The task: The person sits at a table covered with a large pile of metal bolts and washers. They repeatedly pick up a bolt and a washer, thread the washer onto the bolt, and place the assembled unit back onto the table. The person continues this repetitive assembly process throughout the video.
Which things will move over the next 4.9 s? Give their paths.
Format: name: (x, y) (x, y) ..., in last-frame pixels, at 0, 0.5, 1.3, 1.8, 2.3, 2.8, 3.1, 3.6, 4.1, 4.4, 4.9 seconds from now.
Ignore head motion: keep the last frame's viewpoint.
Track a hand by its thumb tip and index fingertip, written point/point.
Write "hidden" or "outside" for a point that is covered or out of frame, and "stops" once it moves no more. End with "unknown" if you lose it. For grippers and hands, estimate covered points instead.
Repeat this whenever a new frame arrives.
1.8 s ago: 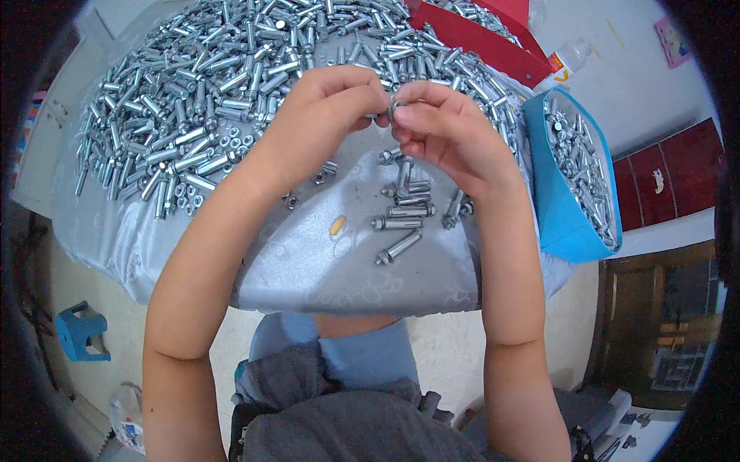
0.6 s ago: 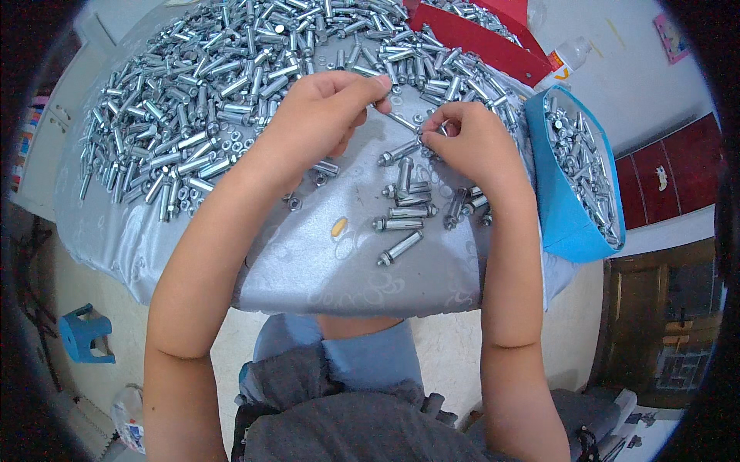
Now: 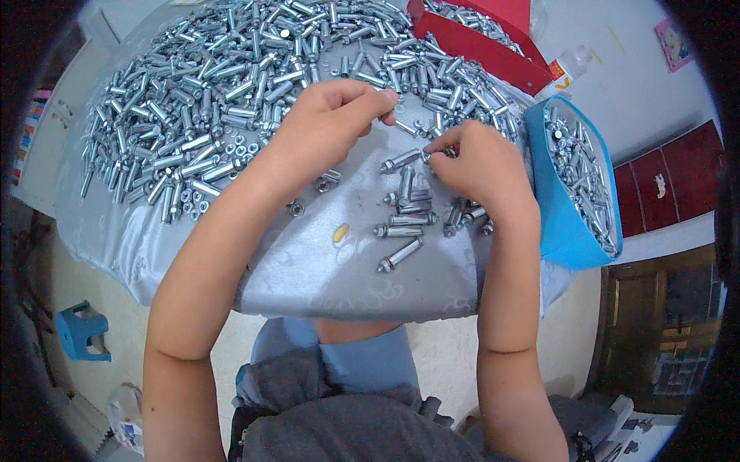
silver expansion bolt: hidden hidden (379, 124) (376, 130) (370, 117) (367, 113) (367, 117) (373, 124) (376, 130) stops
small metal washer: hidden hidden hidden hidden (376, 114) (374, 111) (374, 115) (377, 124) (380, 130) (381, 130) hidden
silver hex nut: (427, 156) (426, 160) (388, 126) (392, 128) (386, 111) (385, 111) (385, 115) (388, 124) (387, 130) stops
left hand: (393, 98)/(387, 126) (398, 96)/(389, 126) (388, 105)/(388, 124) (391, 106)/(388, 131) (378, 81)/(383, 119) (369, 73)/(369, 110) (370, 75)/(366, 112) (377, 87)/(371, 119) (378, 93)/(370, 129) (379, 89)/(375, 121) (381, 91)/(379, 116)
right hand: (446, 159)/(443, 150) (435, 169)/(443, 156) (398, 131)/(393, 128) (402, 130)/(392, 126) (396, 115)/(386, 97) (390, 131)/(393, 118) (383, 139)/(394, 103) (393, 150)/(403, 112) (383, 152)/(397, 116) (390, 143)/(403, 132) (386, 122)/(399, 163)

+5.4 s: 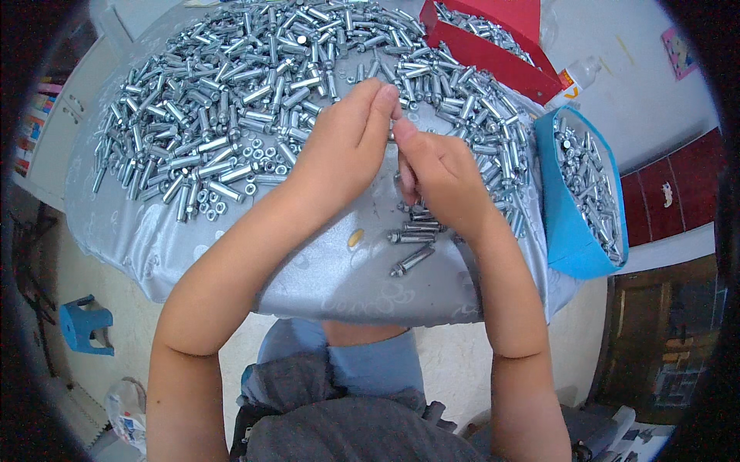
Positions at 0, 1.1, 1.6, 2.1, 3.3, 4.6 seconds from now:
silver expansion bolt: (391, 131) (433, 128) (464, 156) (442, 162) stops
left hand: (392, 95)/(390, 121) (426, 100)/(410, 166) (453, 171)/(410, 213) (279, 36)/(315, 63) (358, 111)/(359, 101) (389, 104)/(377, 102)
right hand: (396, 135)/(396, 179) (459, 106)/(438, 148) (496, 95)/(460, 133) (521, 88)/(492, 124) (433, 109)/(434, 112) (417, 141)/(419, 130)

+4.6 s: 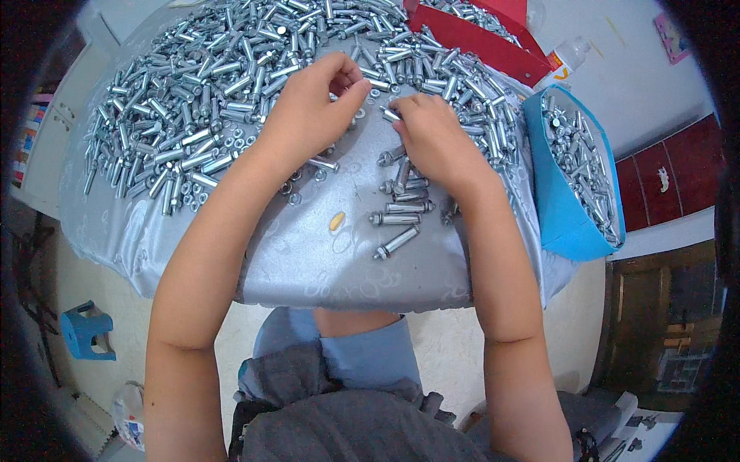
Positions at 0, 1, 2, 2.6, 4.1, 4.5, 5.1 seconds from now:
silver expansion bolt: (393, 114) (394, 109) (411, 72) (382, 107) (369, 96) (373, 96) hidden
left hand: (368, 87)/(356, 85) (383, 87)/(380, 88) (385, 78)/(376, 94) (396, 77)/(391, 108) (379, 72)/(372, 104) (386, 73)/(372, 106) (376, 65)/(383, 77)
right hand: (399, 123)/(401, 112) (390, 92)/(385, 87) (419, 71)/(417, 54) (363, 123)/(362, 99) (389, 97)/(388, 88) (391, 90)/(385, 84) (388, 109)/(383, 94)

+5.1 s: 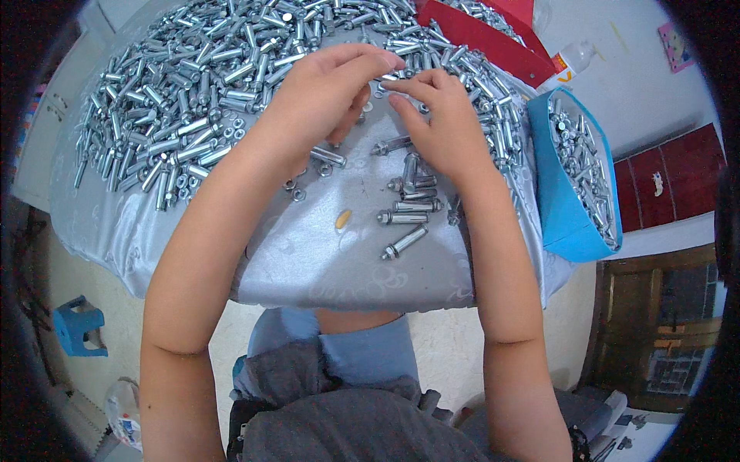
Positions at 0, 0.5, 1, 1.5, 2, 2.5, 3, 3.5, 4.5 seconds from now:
silver expansion bolt: hidden hidden hidden hidden (374, 81) (378, 90) (387, 92) (378, 90) (384, 97)
small metal washer: (397, 114) (393, 116) (392, 106) (416, 76) (405, 79) (401, 81) (399, 82) (397, 83) hidden
silver hex nut: (424, 108) (424, 108) (424, 108) hidden hidden hidden hidden (421, 108) (403, 93)
left hand: (395, 58)/(399, 70) (380, 59)/(390, 83) (382, 63)/(396, 66) (391, 62)/(395, 82) (386, 60)/(380, 92) (391, 65)/(392, 105) (398, 66)/(392, 109) (396, 70)/(395, 102) (390, 72)/(393, 87)
right hand: (399, 104)/(394, 88) (398, 120)/(398, 108) (396, 114)/(403, 102) (422, 76)/(415, 72) (409, 80)/(403, 73) (410, 76)/(392, 80) (409, 84)/(401, 83) (428, 111)/(437, 105) (409, 97)/(401, 84)

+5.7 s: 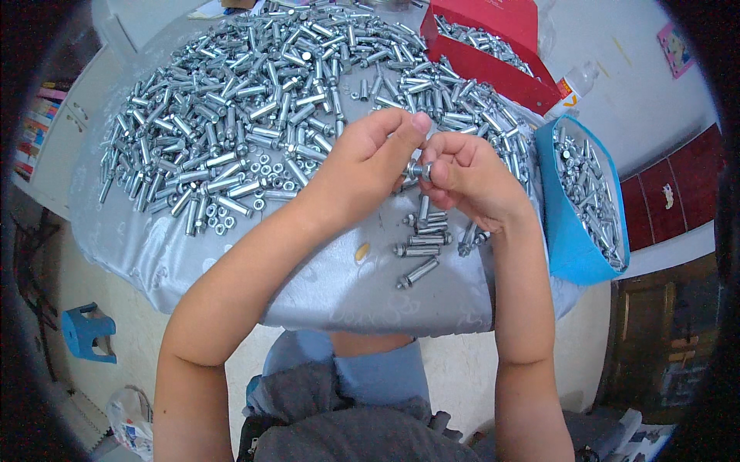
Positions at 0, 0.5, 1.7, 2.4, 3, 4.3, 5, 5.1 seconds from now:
silver expansion bolt: (413, 171) (415, 182) (390, 142) (399, 150) (398, 149) (403, 158) stops
small metal washer: (417, 171) (419, 182) hidden hidden (399, 149) hidden hidden hidden
silver hex nut: (427, 171) (429, 183) (402, 140) (412, 149) (409, 149) (412, 157) stops
left hand: (427, 127)/(423, 154) (434, 131)/(433, 156) (396, 102)/(393, 132) (405, 114)/(396, 144) (402, 114)/(394, 146) (409, 124)/(400, 143) (409, 120)/(407, 146) (414, 121)/(408, 145)
right hand: (433, 167)/(426, 166) (438, 178)/(428, 174) (407, 152)/(402, 132) (411, 150)/(409, 150) (416, 169)/(421, 151) (407, 173)/(419, 151) (406, 174)/(413, 146) (407, 171)/(417, 153)

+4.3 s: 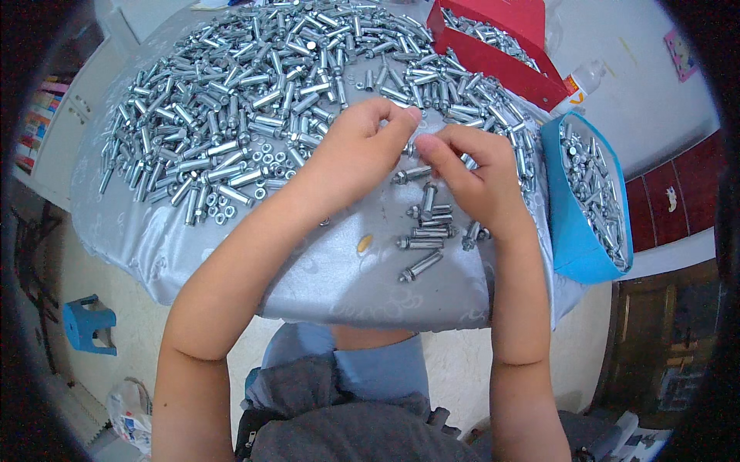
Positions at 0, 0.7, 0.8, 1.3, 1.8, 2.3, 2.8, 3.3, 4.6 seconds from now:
left hand: (415, 115)/(405, 134) (415, 110)/(413, 137) (421, 112)/(414, 136) (407, 110)/(394, 122) (422, 277)/(403, 272) (240, 38)/(330, 48) (243, 42)/(307, 49) (251, 62)/(293, 60) (262, 66)/(285, 66)
right hand: (413, 164)/(424, 142) (412, 165)/(419, 137) (413, 162)/(423, 144) (412, 139)/(419, 160) (507, 92)/(464, 122) (531, 91)/(490, 113) (530, 90)/(493, 111) (421, 99)/(418, 95) (391, 78)/(402, 69)

